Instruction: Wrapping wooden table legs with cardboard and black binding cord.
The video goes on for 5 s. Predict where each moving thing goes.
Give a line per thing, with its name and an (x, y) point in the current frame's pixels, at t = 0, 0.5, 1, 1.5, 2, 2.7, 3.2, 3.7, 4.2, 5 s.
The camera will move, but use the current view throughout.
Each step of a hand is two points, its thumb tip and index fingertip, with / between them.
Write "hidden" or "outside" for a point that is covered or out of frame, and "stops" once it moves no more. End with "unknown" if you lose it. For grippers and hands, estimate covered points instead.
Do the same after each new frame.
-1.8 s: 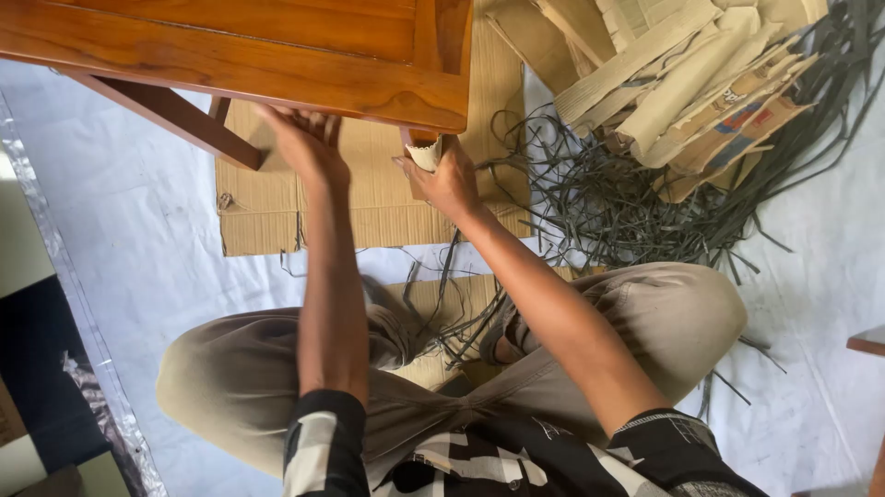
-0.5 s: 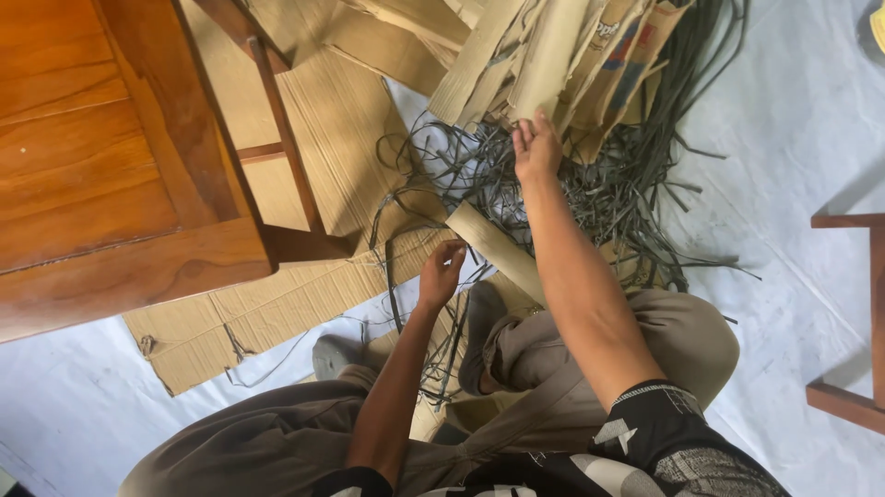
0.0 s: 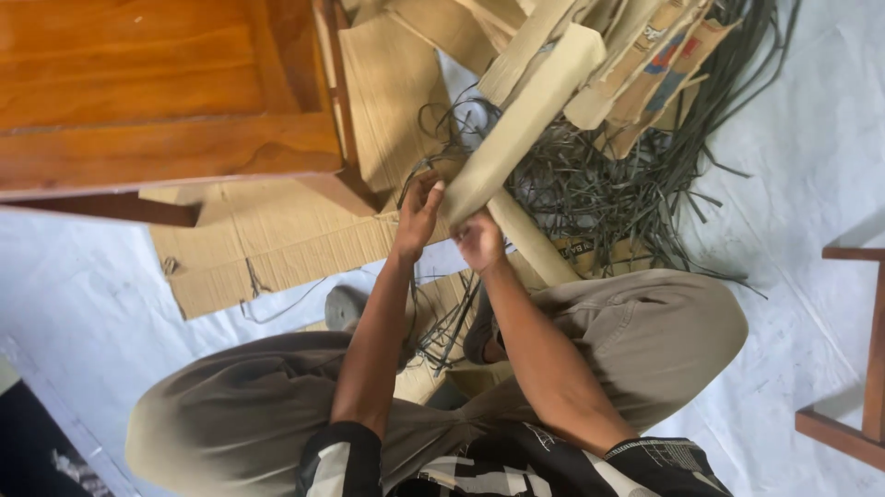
long cardboard strip: (523, 124) (378, 190) (281, 199) (277, 198) (277, 201) (294, 195) (299, 190) (286, 196) (294, 192) (298, 193)
tangled pile of black cords: (615, 186) (615, 186) (615, 186) (615, 186) (615, 186) (558, 169) (600, 183) (593, 212) stops
left hand: (440, 182)/(436, 171) (390, 217)/(388, 201) (336, 208)/(322, 196) (350, 191)/(309, 177) (355, 195)/(318, 189) (357, 197)/(302, 182) (359, 188)/(304, 178) (345, 197)/(304, 179) (349, 196)/(307, 179) (350, 196)/(299, 181)
right hand: (465, 215)/(471, 204) (413, 222)/(421, 219) (340, 202)/(336, 157) (378, 193)/(381, 167) (456, 224)/(449, 196) (414, 152)/(411, 130) (527, 180)/(540, 158) (407, 246)/(401, 219) (489, 262)/(496, 254) (518, 187)/(521, 187)

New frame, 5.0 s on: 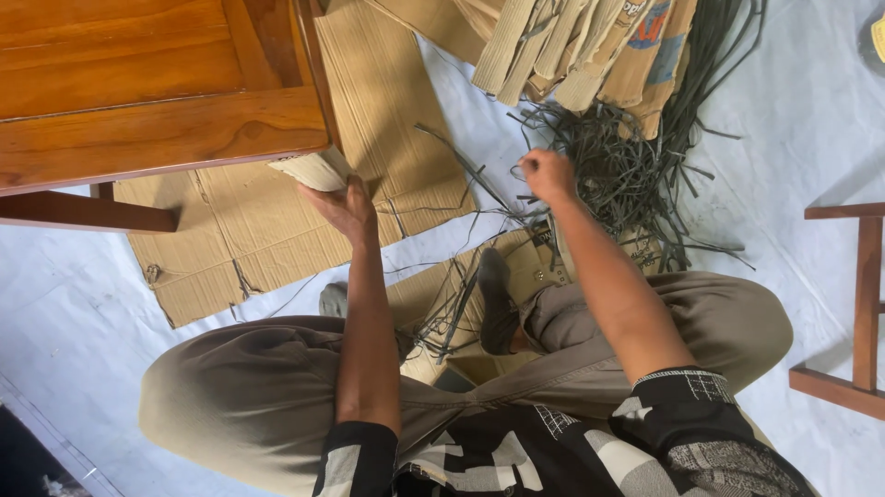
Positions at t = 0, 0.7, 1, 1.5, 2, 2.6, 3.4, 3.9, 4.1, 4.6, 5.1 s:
long cardboard strip: (314, 170) (311, 176) (317, 173) (319, 171) (308, 167) (311, 177) (312, 176) (298, 158) stops
black binding cord: (524, 167) (546, 124) (514, 93) (384, 80) hidden hidden (279, 173) (278, 194) (298, 174) (306, 171) (316, 170)
left hand: (356, 180)/(303, 167) (350, 178)/(293, 168) (353, 186)/(316, 169) (362, 177)/(304, 165) (369, 172)/(319, 148) (283, 160)/(277, 137) (240, 176)/(252, 172) (280, 169)/(292, 170) (298, 173)/(311, 177) (311, 176)/(325, 177) (307, 178)/(318, 169)
right hand: (522, 164)/(523, 165) (548, 138)/(539, 121) (493, 73)/(495, 74) (392, 94)/(381, 80) (318, 181)/(304, 137) (310, 182)/(294, 134) (298, 162)/(320, 97) (304, 169)/(313, 153) (290, 167)/(319, 149) (295, 167)/(326, 157) (330, 168)/(327, 166)

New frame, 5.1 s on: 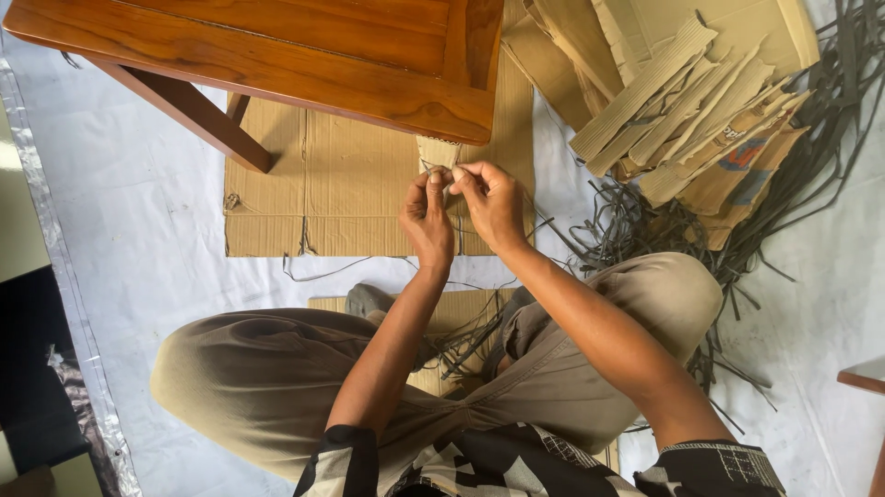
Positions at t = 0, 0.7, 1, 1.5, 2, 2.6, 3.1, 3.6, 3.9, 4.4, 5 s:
left hand: (436, 174)/(445, 171) (436, 178)/(437, 181) (440, 183)/(438, 186) (451, 186)/(450, 184) (444, 189)/(439, 178) (450, 184)/(448, 191) (447, 176)/(449, 191) (441, 175)/(443, 178) (437, 176)/(442, 172) (446, 189)/(441, 187) (437, 187)/(437, 191)
right hand: (456, 173)/(452, 171) (447, 200)/(441, 201) (444, 211)/(440, 214) (448, 185)/(441, 175) (441, 186)/(440, 181) (461, 192)/(449, 180) (459, 184)/(456, 182) (457, 183)/(454, 181) (454, 181)/(450, 178) (465, 190)/(457, 180) (471, 162)/(475, 161)

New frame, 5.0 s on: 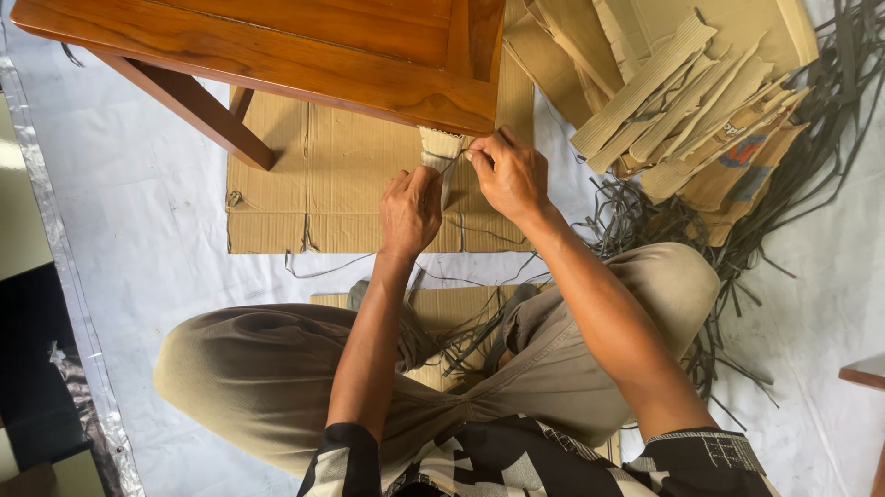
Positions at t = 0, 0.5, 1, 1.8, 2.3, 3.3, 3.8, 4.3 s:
left hand: (438, 180)/(438, 184) (443, 187)/(445, 186) (444, 175)/(446, 176) (446, 168)/(451, 163) (446, 169)/(446, 167) (439, 169)/(441, 167) (434, 164)/(435, 159) (445, 165)/(449, 162)
right hand: (472, 155)/(476, 154) (462, 167)/(458, 161) (455, 171)/(448, 166) (459, 170)/(454, 164) (459, 167)/(453, 162) (452, 174)/(448, 167) (467, 171)/(466, 170) (455, 186)/(454, 186)

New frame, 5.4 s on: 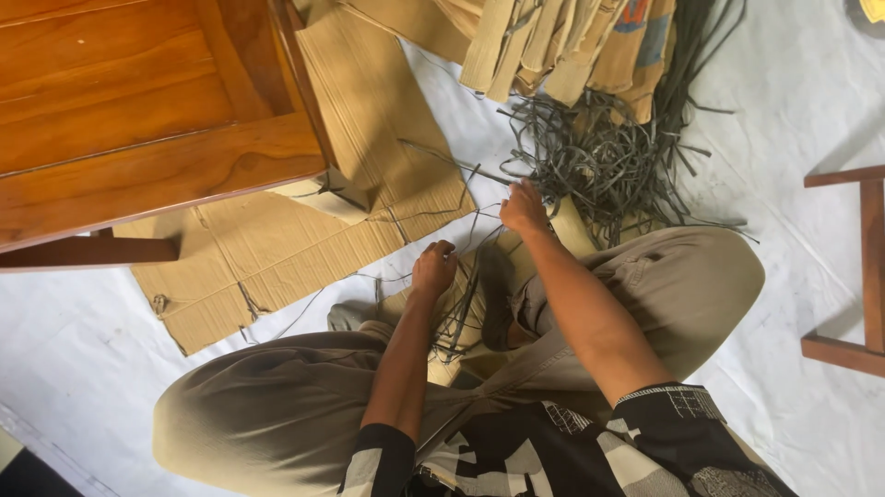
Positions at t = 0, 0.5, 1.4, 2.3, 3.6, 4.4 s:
black binding cord: (514, 170) (516, 169) (425, 185) (470, 165) (437, 146) (334, 162)
left hand: (454, 256)/(452, 251) (460, 256)/(461, 252) (432, 198)/(433, 199) (407, 231)/(406, 226) (389, 266)/(375, 244) (273, 196)/(259, 161)
right hand: (504, 201)/(511, 193) (518, 200)/(518, 193) (436, 176)/(428, 162) (453, 148)/(455, 147) (417, 124)/(419, 121) (332, 152)/(327, 148)

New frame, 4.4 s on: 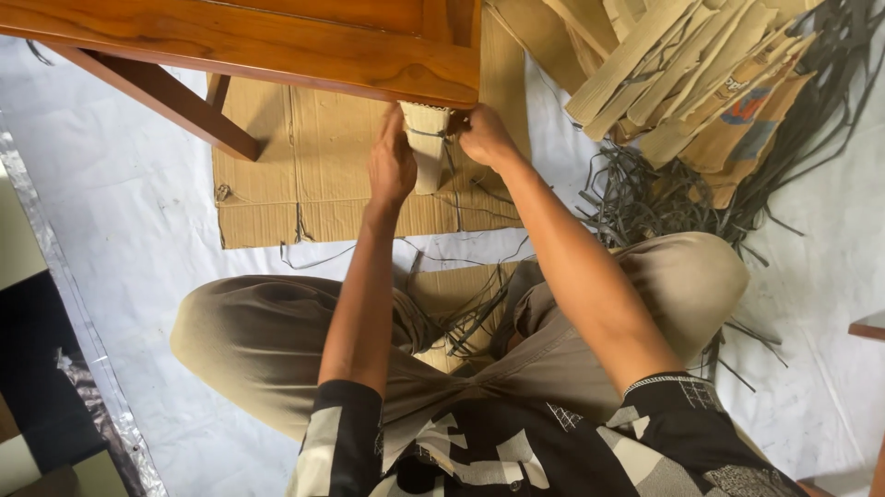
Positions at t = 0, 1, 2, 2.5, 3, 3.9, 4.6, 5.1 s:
black binding cord: (458, 130) (442, 185) (436, 177) (437, 180) (431, 175) (432, 172) (432, 174) (434, 166)
left hand: (398, 135)/(404, 100) (421, 179)/(422, 179) (440, 179)/(438, 179) (446, 187)/(443, 186) (448, 194)/(440, 182) (448, 187)/(447, 181) (421, 167)/(429, 176) (434, 181)/(436, 174)
right hand: (455, 121)/(451, 117) (449, 191)/(448, 186) (444, 199)/(442, 196) (449, 191)/(446, 198) (438, 181)/(437, 177) stops

